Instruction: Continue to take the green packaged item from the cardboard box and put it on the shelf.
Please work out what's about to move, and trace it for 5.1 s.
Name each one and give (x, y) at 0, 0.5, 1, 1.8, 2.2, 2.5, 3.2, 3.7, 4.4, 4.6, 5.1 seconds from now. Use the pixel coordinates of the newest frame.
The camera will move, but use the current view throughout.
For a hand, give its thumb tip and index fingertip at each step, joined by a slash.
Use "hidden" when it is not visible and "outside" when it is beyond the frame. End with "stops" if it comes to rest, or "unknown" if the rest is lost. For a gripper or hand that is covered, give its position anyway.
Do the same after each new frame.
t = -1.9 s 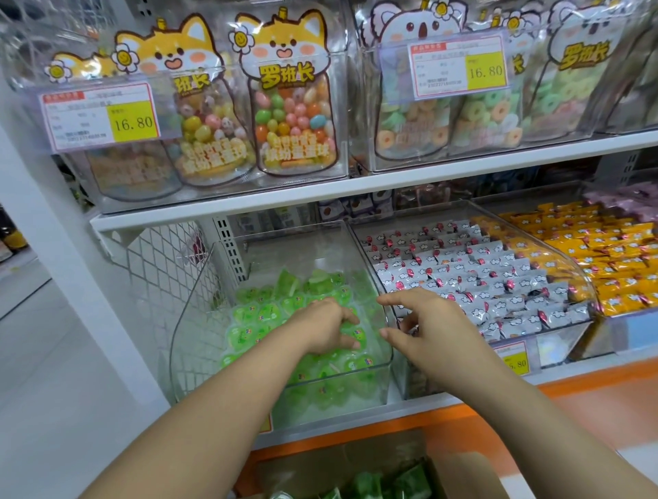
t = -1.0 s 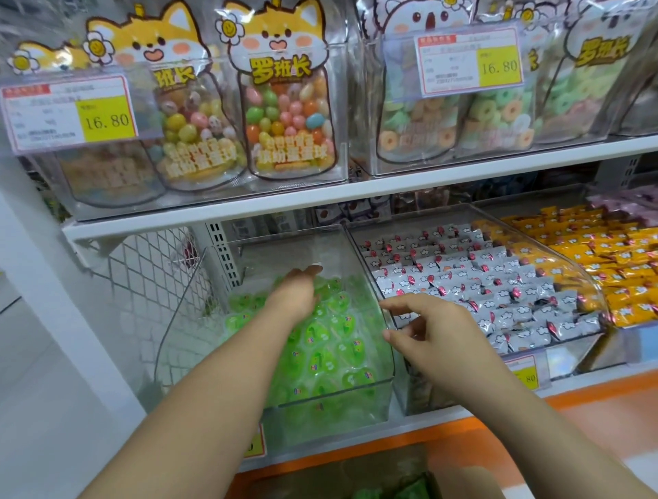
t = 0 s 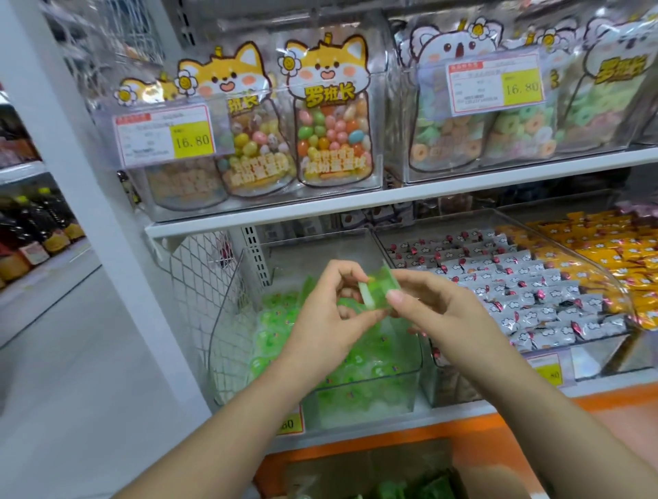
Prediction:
green heart-shaped jelly cup: (378, 289) (376, 301) (349, 266) (356, 276) stops
green heart-shaped jelly cup: (307, 289) (307, 289) (307, 289) (307, 289) (305, 287) (320, 287) (325, 289) (337, 280) stops
left hand: (386, 309)/(369, 283) (373, 300)/(366, 287) (350, 273)/(344, 266) (352, 283)/(339, 270) (307, 290)/(297, 282) (327, 291)/(319, 290) (320, 295)/(317, 289) (328, 289)/(324, 279) (331, 394)/(351, 396) (347, 494)/(364, 484) outside
right hand: (391, 300)/(380, 271) (360, 333)/(362, 271) (400, 293)/(393, 273) (395, 291)/(389, 275) (394, 298)/(387, 280) (394, 298)/(387, 280) (395, 298)/(386, 280) (393, 297)/(385, 278) (417, 393)/(407, 381) outside/(425, 497) outside

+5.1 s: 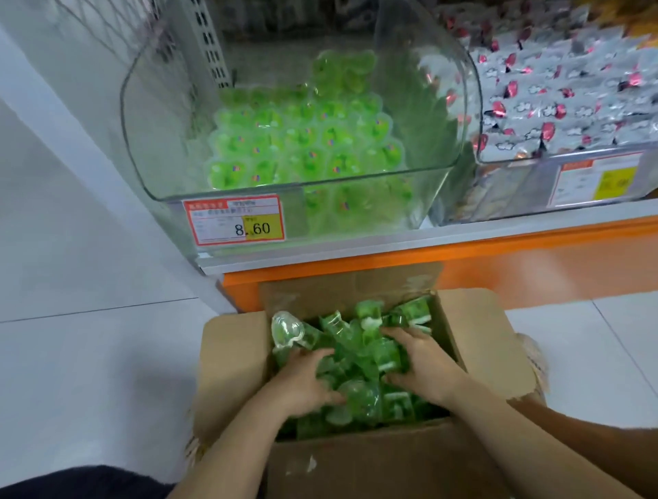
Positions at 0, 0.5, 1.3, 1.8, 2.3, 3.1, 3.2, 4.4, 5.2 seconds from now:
handful of green jelly cups: (358, 360) (357, 357) (359, 346) (364, 347) (373, 323) (288, 92) (287, 130) hidden hidden
green heart-shaped jelly cup: hidden hidden hidden hidden hidden hidden hidden (223, 33) (285, 63)
left hand: (352, 395)/(338, 344) (362, 390)/(342, 336) (371, 370)/(349, 334) (377, 374)/(358, 331) (376, 351)/(362, 293) (292, 144)/(276, 87) (287, 166)/(272, 109) (231, 55)/(221, 35) (162, 38)/outside
right hand: (382, 375)/(379, 321) (366, 371)/(361, 333) (361, 361)/(361, 334) (356, 366)/(364, 334) (382, 363)/(395, 303) (281, 123)/(299, 75) (284, 149)/(294, 97) (248, 79)/(260, 9) (292, 79)/(288, 76)

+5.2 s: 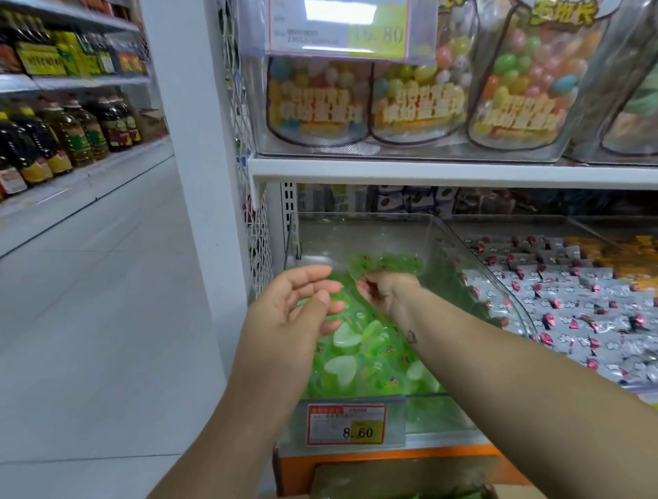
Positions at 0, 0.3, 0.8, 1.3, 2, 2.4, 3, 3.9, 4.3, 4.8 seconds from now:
green heart-shaped jelly cup: (374, 336) (374, 336) (374, 336) (374, 336) (374, 305) (331, 268) (339, 266) (339, 266) hidden hidden
green heart-shaped jelly cup: (347, 337) (347, 337) (347, 337) (347, 337) (347, 337) (347, 337) (347, 337) (367, 331) (413, 287) (397, 283)
left hand: (324, 291)/(336, 272) (326, 292)/(338, 277) (328, 291)/(340, 275) (332, 292)/(342, 279) (291, 341)/(306, 341) (278, 338)/(294, 336) (285, 336)/(300, 331) (357, 337)/(367, 316) (386, 283)/(396, 272) (357, 272)/(369, 254)
right hand: (363, 275)/(363, 277) (368, 284)/(369, 279) (380, 297)/(352, 266) (378, 286)/(364, 273) (388, 299)/(393, 296) (339, 275)/(335, 276) (353, 299)/(323, 274) (428, 360)/(404, 335) (418, 326)/(403, 274) (358, 318)/(370, 242)

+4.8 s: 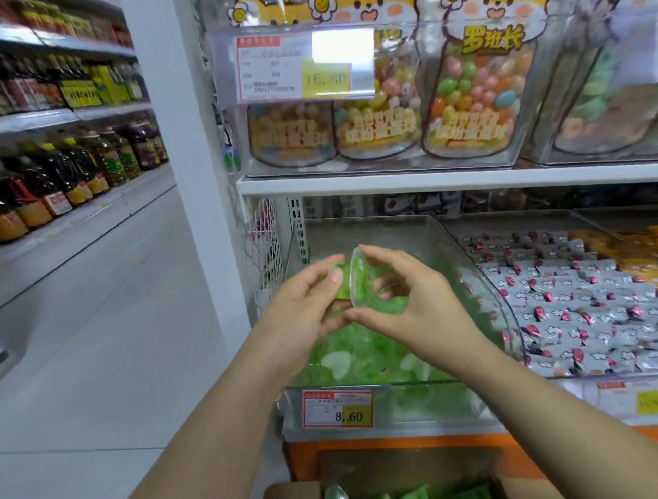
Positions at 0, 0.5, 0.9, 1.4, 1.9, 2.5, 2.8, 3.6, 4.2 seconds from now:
green heart-shaped jelly cup: (353, 279) (320, 252) (315, 261) (334, 262) stops
left hand: (342, 272)/(354, 256) (301, 274)/(312, 239) (308, 273)/(325, 248) (312, 273)/(328, 244) (316, 276)/(331, 253) stops
right hand: (343, 313)/(352, 245) (314, 274)/(312, 238) (310, 280)/(308, 256) (332, 294)/(321, 260) (366, 294)/(354, 259) (374, 273)/(356, 257) (392, 303)/(389, 262) (383, 277)/(358, 245) (351, 286)/(339, 256)

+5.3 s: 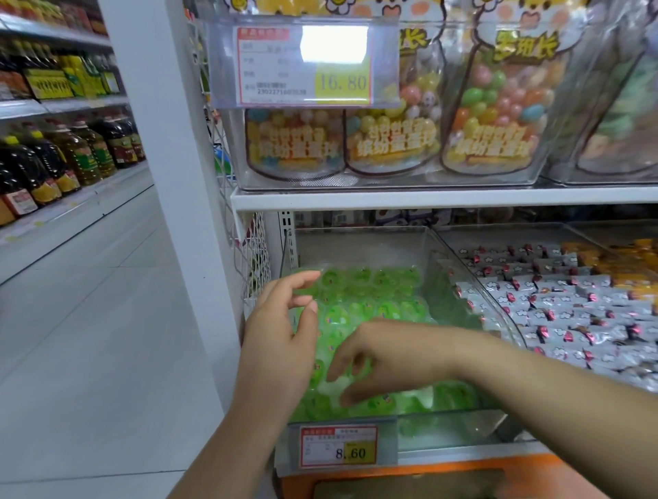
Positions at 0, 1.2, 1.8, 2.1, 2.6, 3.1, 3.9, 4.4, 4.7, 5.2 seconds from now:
green heart-shaped jelly cup: (337, 389) (356, 294) (311, 286) (308, 281) stops
green heart-shaped jelly cup: hidden hidden hidden hidden hidden (372, 379) (362, 310) (335, 303) stops
left hand: (313, 298)/(331, 274) (310, 318)/(324, 296) (302, 313)/(324, 294) (302, 310)/(322, 291) (342, 316)/(363, 297) (367, 384)/(368, 371) (345, 299)/(347, 288) (320, 315)/(303, 267) (320, 316)/(306, 268) (339, 310)/(311, 271)
right hand: (335, 397)/(321, 372) (363, 294)/(361, 285) (322, 292)/(316, 276) (328, 298)/(319, 293) (370, 304)/(361, 285) (399, 379)/(385, 350) (364, 310)/(371, 301) (348, 303)/(348, 303) (348, 304)/(347, 307) (344, 307)/(347, 309)

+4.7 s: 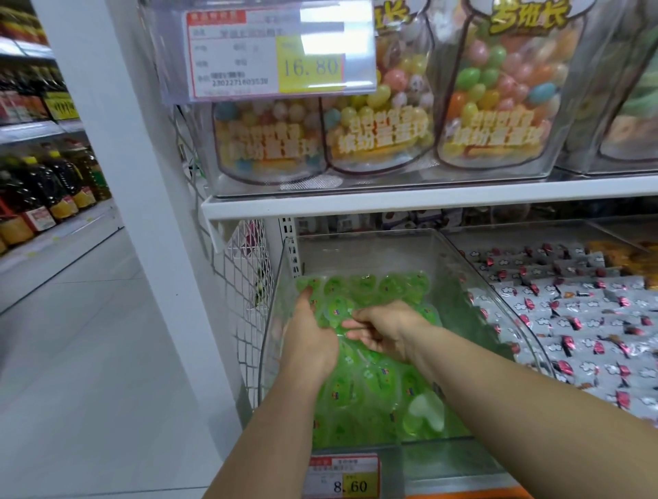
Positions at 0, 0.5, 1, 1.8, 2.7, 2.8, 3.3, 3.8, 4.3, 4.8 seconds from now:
green heart-shaped jelly cup: (427, 412) (427, 412) (430, 411) (447, 356) (368, 314) (364, 317) (365, 316) (374, 312) stops
left hand: (320, 328)/(305, 277) (341, 322)/(311, 280) (428, 397)/(413, 375) (448, 351)/(442, 346) (341, 334)/(342, 287) (342, 339)/(343, 291) (337, 340)/(343, 293) (468, 406)/(456, 402) (462, 406)/(463, 415) (444, 408)/(445, 399)
right hand: (351, 314)/(350, 318) (347, 318)/(350, 319) (466, 360)/(471, 356) (461, 380)/(451, 340) (383, 312)/(384, 312) (380, 315)/(380, 316) (381, 320)/(385, 322) (550, 336)/(548, 328) (566, 362)/(549, 351) (553, 365)/(537, 350)

